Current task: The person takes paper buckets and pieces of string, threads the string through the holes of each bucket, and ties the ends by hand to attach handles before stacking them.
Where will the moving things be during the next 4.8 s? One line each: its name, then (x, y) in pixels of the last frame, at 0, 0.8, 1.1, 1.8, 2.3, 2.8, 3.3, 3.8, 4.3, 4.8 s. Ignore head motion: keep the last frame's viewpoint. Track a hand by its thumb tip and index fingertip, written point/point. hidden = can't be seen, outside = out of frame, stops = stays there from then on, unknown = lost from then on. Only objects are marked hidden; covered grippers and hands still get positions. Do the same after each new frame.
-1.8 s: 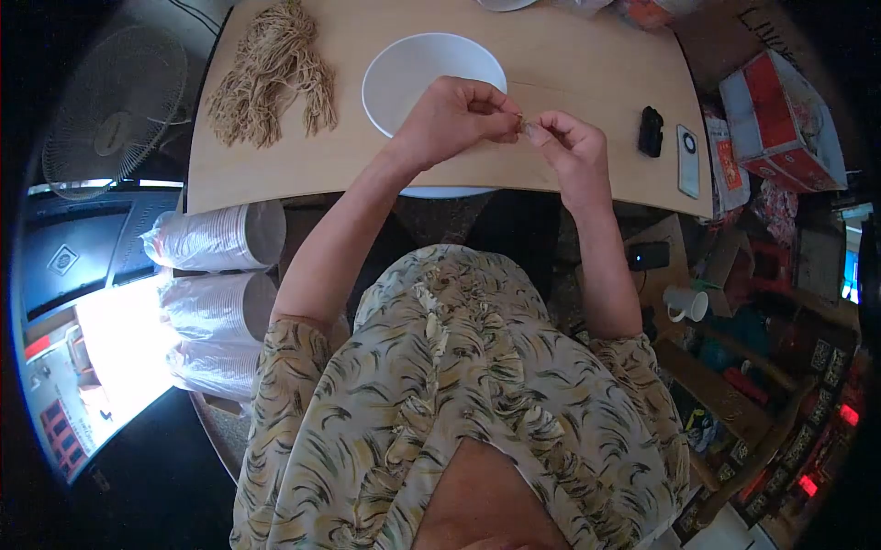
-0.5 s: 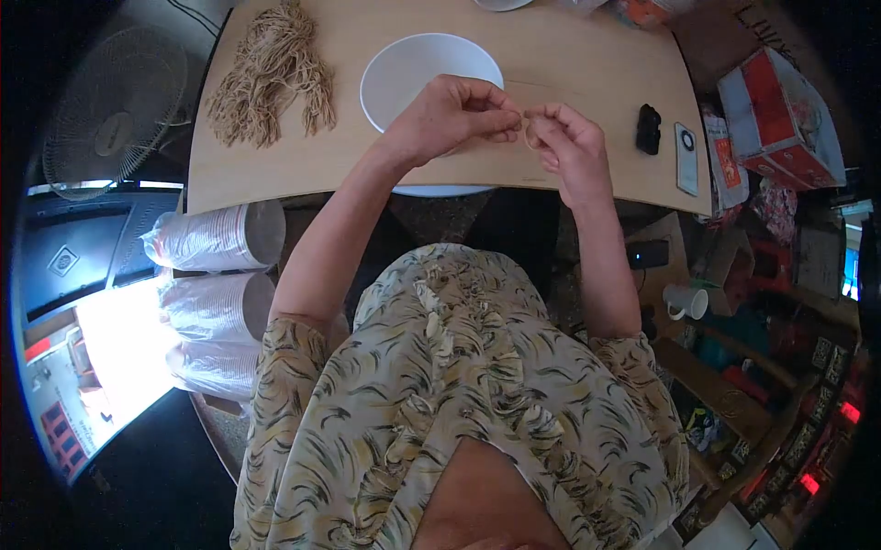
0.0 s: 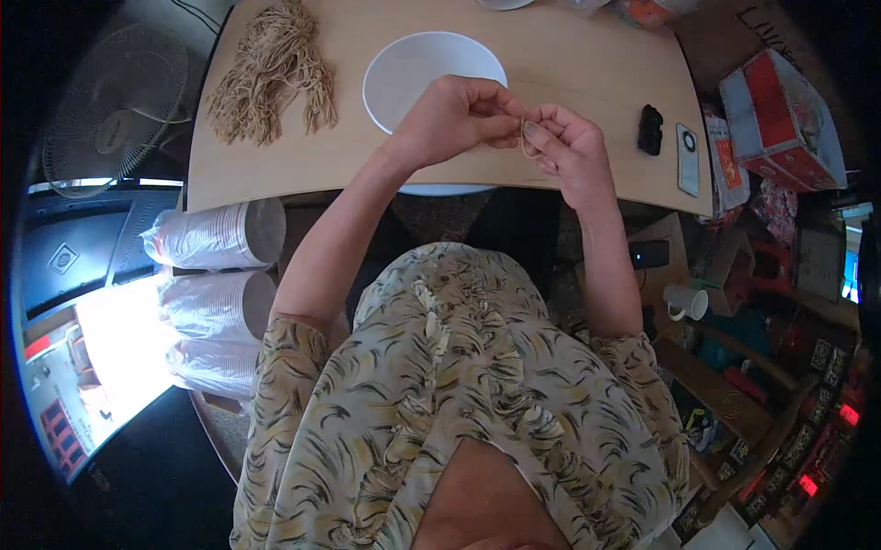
piece of tan string: (523, 136) (528, 132) (526, 134) (526, 131) (528, 127) (524, 132) (526, 132) (528, 130) (560, 120) (572, 157)
left hand: (515, 123)/(516, 120) (512, 117)/(514, 116) (517, 117)/(517, 113) (512, 118)/(514, 114) (519, 127)/(517, 113) (514, 123)/(514, 119) (513, 123)/(511, 120) (513, 123)/(515, 119) (522, 137)/(525, 116) (498, 141)/(499, 134)
right hand: (528, 127)/(523, 125) (537, 122)/(531, 122) (531, 120)/(524, 119) (537, 116)/(529, 119) (537, 118)/(529, 118) (530, 121)/(523, 120) (539, 119)/(530, 122) (536, 117)/(529, 121) (560, 119)/(559, 117) (603, 168)/(599, 169)

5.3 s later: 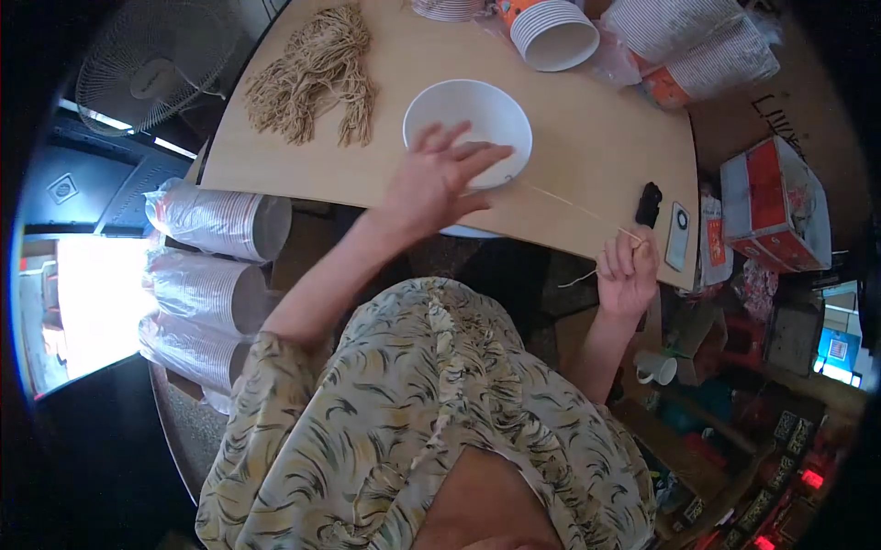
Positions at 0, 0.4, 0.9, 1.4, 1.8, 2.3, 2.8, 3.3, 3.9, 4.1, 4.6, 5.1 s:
orange paper bucket with white interior: (469, 131) (450, 120) (469, 133) stops
piece of tan string: (606, 223) (596, 173) (560, 140) (501, 183) (509, 181) (505, 176) (511, 168) (508, 181) (506, 154) (529, 129) (516, 105) (522, 110)
left hand: (484, 196)/(506, 154) (468, 178)/(472, 165) (509, 231)/(507, 234) (475, 240)/(475, 233) (456, 236)/(451, 235) (475, 187)/(499, 213) (490, 219)/(480, 238) (473, 225)/(464, 239) (444, 175)/(451, 160) (456, 159)/(459, 151) (459, 153)/(459, 143) (459, 159)/(464, 151)
right hand: (649, 250)/(636, 243) (621, 198)/(601, 190) (578, 156)/(563, 152) (464, 231)/(467, 195) (486, 226)/(489, 219) (524, 199)/(511, 185) (503, 218)/(499, 185) (483, 235)/(489, 230) (518, 196)/(521, 191) (500, 189)/(509, 187) (486, 175)/(495, 175) (486, 180)/(497, 182)

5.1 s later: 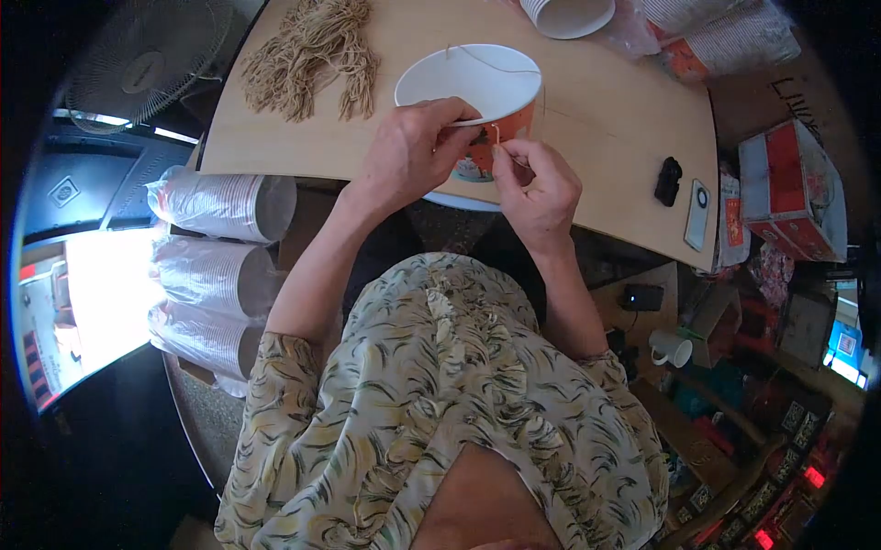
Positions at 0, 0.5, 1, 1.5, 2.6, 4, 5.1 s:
piece of tan string: (535, 76) (538, 78) (541, 83) (539, 97) (512, 108) (509, 114) (480, 117)
left hand: (467, 129)/(471, 121) (471, 135)/(476, 125) (473, 143)/(479, 132) (477, 169)/(485, 156) (488, 174)/(489, 159) (485, 120)/(497, 126) (458, 107)/(471, 116)
right hand: (497, 152)/(509, 154) (496, 154)/(504, 151) (504, 150)/(509, 150) (500, 165)/(507, 164) (513, 140)/(514, 140) (526, 150)/(527, 158) (586, 117)/(579, 114)

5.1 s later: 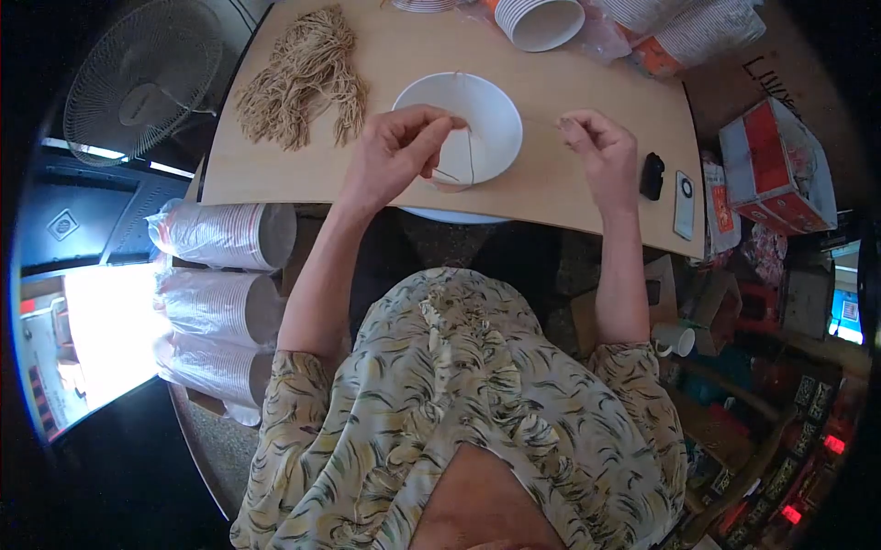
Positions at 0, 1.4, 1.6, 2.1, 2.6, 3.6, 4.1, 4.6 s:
piece of tan string: (469, 133) (472, 143) (478, 143) (488, 140) (481, 145) (449, 140) (439, 145) (433, 151)
left hand: (449, 126)/(461, 133) (465, 148)/(479, 156) (473, 148)/(484, 155) (470, 137)/(485, 131) (469, 152)/(484, 130) (420, 148)/(428, 148) (426, 161)/(430, 148) (422, 159)/(420, 145)
right hand: (565, 124)/(559, 122) (509, 124)/(504, 119) (505, 142)/(503, 132) (499, 152)/(500, 144) (496, 156)/(500, 146) (462, 130)/(460, 134) (447, 133)/(444, 136) (435, 145)/(433, 150)

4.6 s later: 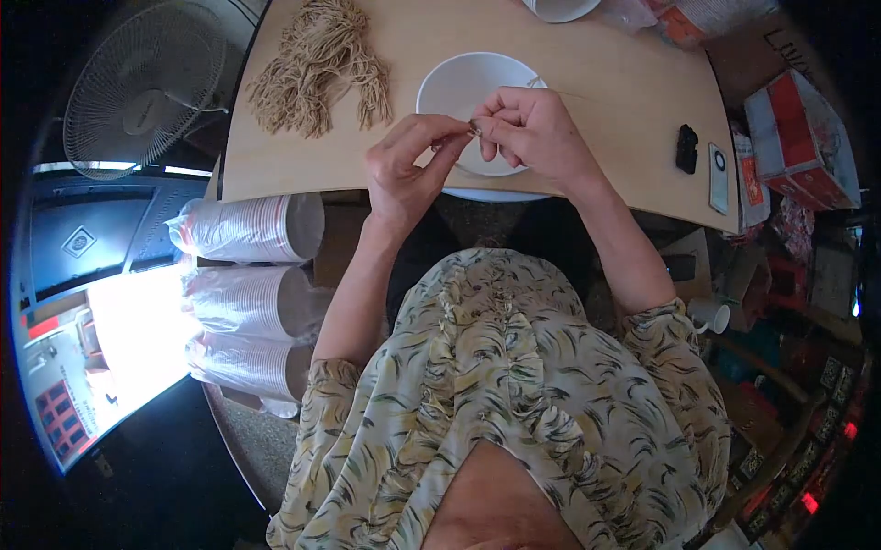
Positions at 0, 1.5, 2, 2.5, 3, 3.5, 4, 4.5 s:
piece of tan string: (475, 129) (495, 140) (496, 141) (493, 144) (499, 142) (494, 144) (497, 143) (512, 145)
left hand: (464, 138)/(462, 123) (486, 148)/(486, 139) (487, 148)/(487, 146) (487, 150)/(486, 140) (485, 150)/(482, 142) (480, 148)/(483, 134) (476, 152)/(483, 120) (498, 154)/(494, 146)
right hand: (477, 123)/(474, 128) (503, 144)/(502, 144) (519, 136)/(504, 140) (500, 144)/(492, 137) (511, 139)/(501, 135) (503, 141)/(494, 143) (508, 130)/(500, 135) (514, 142)/(513, 138)

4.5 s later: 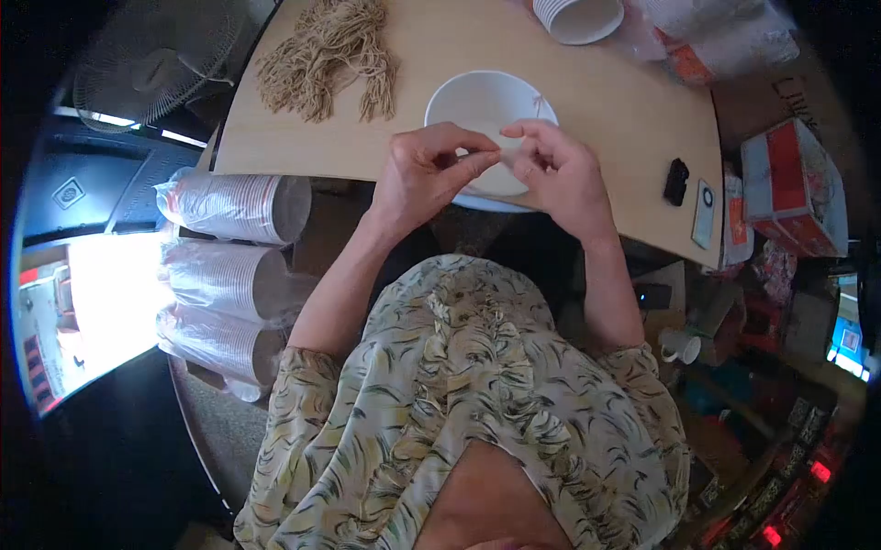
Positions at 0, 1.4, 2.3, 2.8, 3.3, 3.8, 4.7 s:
orange paper bucket with white interior: (490, 128) (483, 191) (457, 82) hidden hidden outside hidden
piece of tan string: (507, 154) (550, 220) (413, 66) outside hidden outside hidden
left hand: (492, 160)/(489, 152) (458, 122)/(468, 113) (383, 69)/(391, 52) outside (422, 63)/(431, 58) (427, 119)/(433, 109) outside
right hand: (509, 151)/(508, 147) (530, 115)/(526, 114) (533, 70)/(499, 27) unknown

